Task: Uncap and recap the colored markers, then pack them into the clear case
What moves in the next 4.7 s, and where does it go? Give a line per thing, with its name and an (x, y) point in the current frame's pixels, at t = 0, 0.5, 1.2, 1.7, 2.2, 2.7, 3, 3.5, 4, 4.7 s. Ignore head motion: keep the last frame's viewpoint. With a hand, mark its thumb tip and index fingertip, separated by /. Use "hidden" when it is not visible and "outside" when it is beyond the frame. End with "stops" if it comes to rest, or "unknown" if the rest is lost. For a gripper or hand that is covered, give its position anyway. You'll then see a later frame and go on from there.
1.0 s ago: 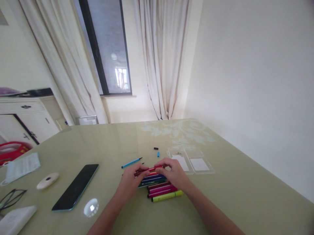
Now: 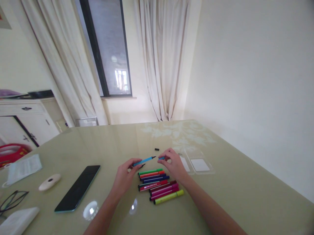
clear plastic marker case: (193, 163) (193, 163) (193, 163) (193, 163) (193, 163) (193, 163) (193, 163) (193, 163) (189, 163) (185, 163)
yellow marker: (169, 196) (169, 196) (169, 196) (169, 196) (169, 196) (169, 196) (169, 196) (169, 196) (171, 192) (159, 170)
magenta marker: (164, 193) (164, 193) (164, 193) (164, 193) (164, 193) (164, 193) (164, 193) (164, 193) (170, 187) (162, 168)
pink marker: (164, 190) (164, 190) (164, 190) (164, 190) (164, 190) (164, 190) (164, 190) (164, 190) (170, 184) (162, 166)
brown marker: (162, 187) (162, 187) (162, 187) (162, 187) (162, 187) (162, 187) (162, 187) (162, 187) (168, 181) hidden
light blue marker: (143, 161) (149, 163) (156, 180) (156, 180) (156, 180) (156, 180) (156, 180) (156, 180) (163, 173) (156, 160)
red marker: (153, 185) (153, 185) (153, 185) (153, 185) (153, 185) (153, 185) (153, 185) (153, 185) (165, 178) hidden
black marker: (142, 166) (139, 168) (136, 169) (137, 161) (151, 166) (156, 169) (156, 170) (149, 158) stops
orange marker: (153, 174) (153, 174) (153, 174) (153, 174) (153, 174) (153, 174) (153, 174) (153, 174) (151, 170) (150, 163)
bright green marker: (150, 172) (150, 172) (150, 172) (150, 172) (150, 172) (150, 172) (150, 172) (150, 172) (153, 168) (151, 153)
black marker cap: (157, 149) (157, 149) (157, 149) (157, 152) (166, 160) (166, 166) hidden hidden hidden hidden
left hand: (141, 164)/(142, 161) (143, 166)/(145, 164) (133, 165)/(133, 165) (137, 163)/(138, 161) (147, 169)/(150, 167) (148, 172)/(151, 171) (143, 165)/(145, 160) (150, 164)/(153, 160) (170, 192)/(167, 169) (157, 168)/(154, 155)
right hand: (159, 160)/(158, 159) (157, 161)/(156, 160) (158, 164)/(159, 165) (158, 155)/(157, 155) (164, 162)/(163, 161) (161, 168)/(160, 168) (162, 169)/(159, 168) (171, 159)/(168, 158) (186, 154)/(184, 151) (184, 154)/(179, 150)

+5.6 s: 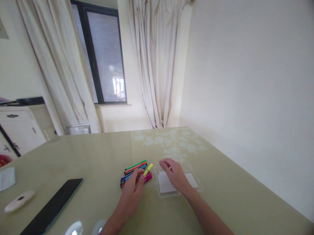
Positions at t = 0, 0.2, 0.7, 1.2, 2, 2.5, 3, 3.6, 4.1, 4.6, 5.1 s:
yellow marker: (146, 172) (150, 177) (157, 174) (159, 174) (159, 182) stops
magenta marker: (148, 178) (148, 178) (148, 178) (148, 178) (148, 178) (144, 181) (156, 177) (162, 175) (160, 175) (166, 176) (160, 182)
left hand: (146, 174)/(147, 176) (151, 180)/(152, 173) (157, 193)/(160, 180) (157, 196)/(160, 179) (159, 200)/(163, 191) (141, 182)/(140, 184) (155, 187)/(156, 176) (158, 192)/(160, 181) (157, 193)/(162, 181) (159, 202)/(163, 193) (157, 200)/(166, 193)
right hand: (161, 163)/(160, 166) (156, 165)/(155, 164) (158, 163)/(157, 160) (159, 165)/(159, 157) (161, 174)/(158, 172) (160, 170)/(158, 170) (156, 166)/(156, 162) (161, 161)/(162, 158) (159, 162)/(158, 160) (162, 164)/(162, 163) (159, 171)/(160, 174)

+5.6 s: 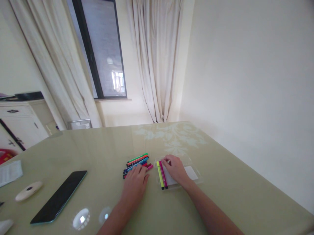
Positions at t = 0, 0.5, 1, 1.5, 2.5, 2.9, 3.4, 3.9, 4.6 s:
pink marker: (148, 168) (153, 169) (159, 163) (164, 165) (165, 174) (163, 174) (165, 175) stops
brown marker: (140, 171) (140, 171) (140, 171) (140, 171) (140, 171) (140, 171) (146, 170) (151, 170) (156, 177)
left hand: (148, 175)/(149, 172) (150, 172)/(152, 172) (154, 172)/(157, 169) (158, 179)/(163, 179) (158, 190)/(170, 184) (161, 189)/(169, 182) (142, 173)/(143, 172) (149, 169)/(151, 178) (157, 174)/(159, 183)
right hand: (162, 160)/(162, 164) (155, 164)/(155, 163) (160, 156)/(160, 156) (164, 152)/(162, 151) (163, 165)/(162, 168) (162, 166)/(160, 167) (163, 161)/(161, 162) (154, 165)/(153, 165) (158, 159)/(159, 160)

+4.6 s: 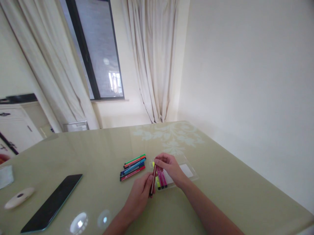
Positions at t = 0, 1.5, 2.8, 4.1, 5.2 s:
clear plastic marker case: (174, 172) (169, 174) (165, 175) stops
brown marker: (154, 178) (162, 175) (158, 178) stops
light blue marker: (134, 167) (134, 167) (154, 173) (164, 177) (160, 177)
red marker: (133, 174) (133, 174) (133, 174) (133, 174) (159, 169)
left hand: (154, 175)/(156, 184) (157, 191)/(167, 182) (152, 174)/(156, 174) (155, 185)/(161, 178) (154, 177)/(157, 175)
right hand: (155, 160)/(156, 161) (159, 165)/(158, 167) (155, 161)/(154, 160) (164, 165)/(162, 164) (160, 153)/(160, 157)

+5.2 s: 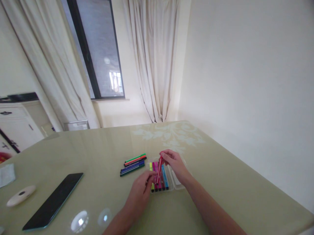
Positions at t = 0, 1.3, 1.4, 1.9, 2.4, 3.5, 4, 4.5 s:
clear plastic marker case: (168, 174) (168, 174) (168, 174) (168, 174) (165, 175) (162, 176) stops
red marker: (159, 168) (161, 177) stops
dark green marker: (132, 170) (132, 170) (136, 169) (146, 164) (165, 161) (165, 176) (165, 176) (167, 184)
royal blue marker: (132, 168) (132, 168) (132, 168) (132, 168) (132, 168) (132, 168) (131, 169) (147, 164)
left hand: (154, 176)/(158, 175) (134, 171)/(136, 169) (132, 171)/(132, 170) (139, 168)/(143, 166) (158, 186)/(163, 175) (156, 194)/(169, 183) (128, 171)/(128, 167) (141, 167)/(144, 168)
right hand: (161, 153)/(160, 156) (163, 163)/(159, 160) (163, 163)/(159, 160) (152, 164)/(150, 164) (164, 152)/(165, 152) (164, 167)/(162, 167) (164, 164)/(163, 166) (153, 164)/(152, 166)

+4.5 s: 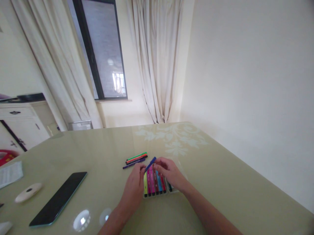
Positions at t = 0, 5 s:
royal blue marker: (150, 164) (170, 177)
right hand: (155, 165)/(154, 166) (168, 168)/(166, 163)

